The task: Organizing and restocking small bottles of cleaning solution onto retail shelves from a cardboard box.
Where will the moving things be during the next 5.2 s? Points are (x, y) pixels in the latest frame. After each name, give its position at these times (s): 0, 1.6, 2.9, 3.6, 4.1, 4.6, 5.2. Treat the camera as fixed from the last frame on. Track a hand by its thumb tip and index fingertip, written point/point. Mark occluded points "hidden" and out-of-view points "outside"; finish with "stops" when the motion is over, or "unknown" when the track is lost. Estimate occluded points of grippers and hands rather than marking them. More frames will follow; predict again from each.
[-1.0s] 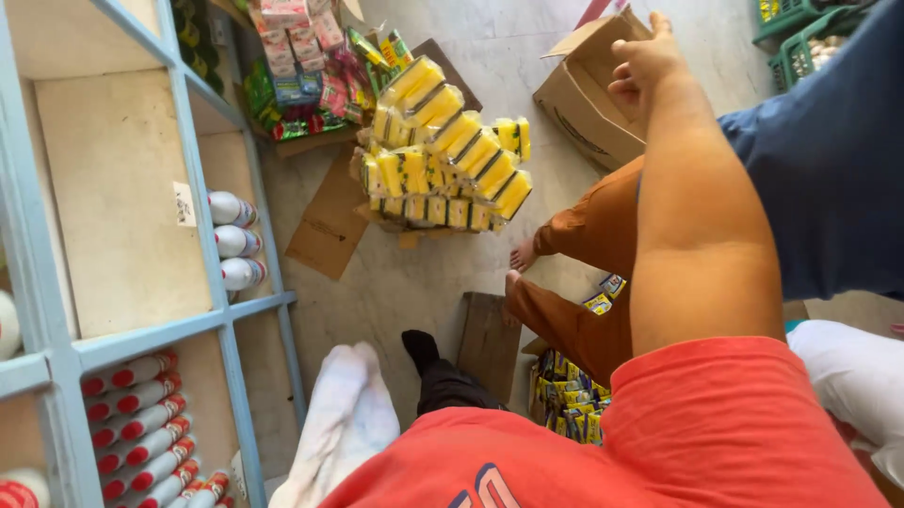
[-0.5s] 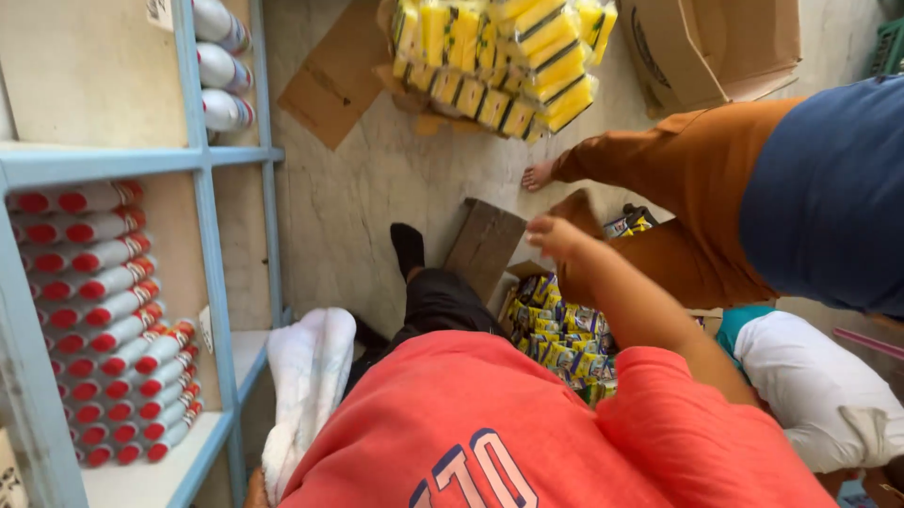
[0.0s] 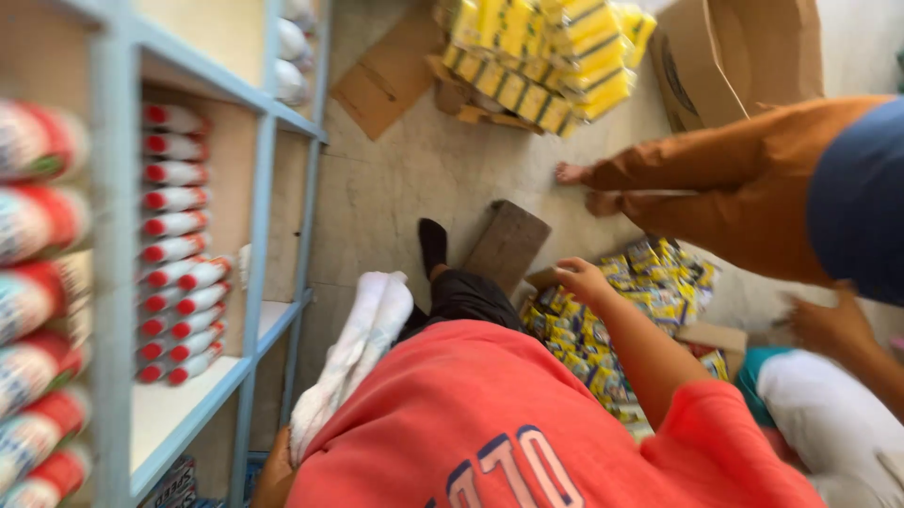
white cloth rag: (353, 353) outside outside (310, 471) outside outside hidden
white bleach bottle with red cap: hidden (38, 222) (38, 222) (56, 251) (116, 419) (151, 471) outside
left hand: (325, 484)/(313, 445) outside outside outside outside outside outside
right hand: (557, 271)/(557, 266) (352, 415)/(309, 406) outside outside outside outside outside

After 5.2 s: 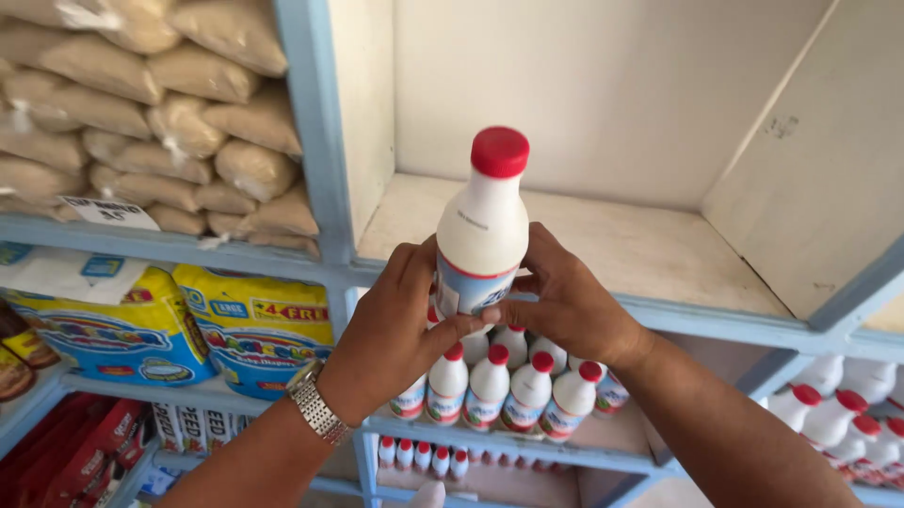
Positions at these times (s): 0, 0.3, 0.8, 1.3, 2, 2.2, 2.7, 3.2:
white bleach bottle with red cap: (480, 237) (439, 175) (410, 146) (399, 164) (403, 159) (402, 152) (399, 147) (394, 150)
left hand: (484, 327)/(451, 247) (439, 254)/(397, 173) (409, 210)/(370, 157) (411, 222)/(365, 184) (409, 233)/(377, 180) (409, 231)/(378, 176) (407, 238)/(384, 182) (404, 242)/(390, 188)
right hand: (484, 312)/(482, 235) (441, 246)/(442, 183) (411, 206)/(423, 177) (403, 217)/(405, 201) (400, 202)/(411, 191) (396, 196)/(407, 190) (395, 191)/(408, 188) (396, 193)/(410, 182)

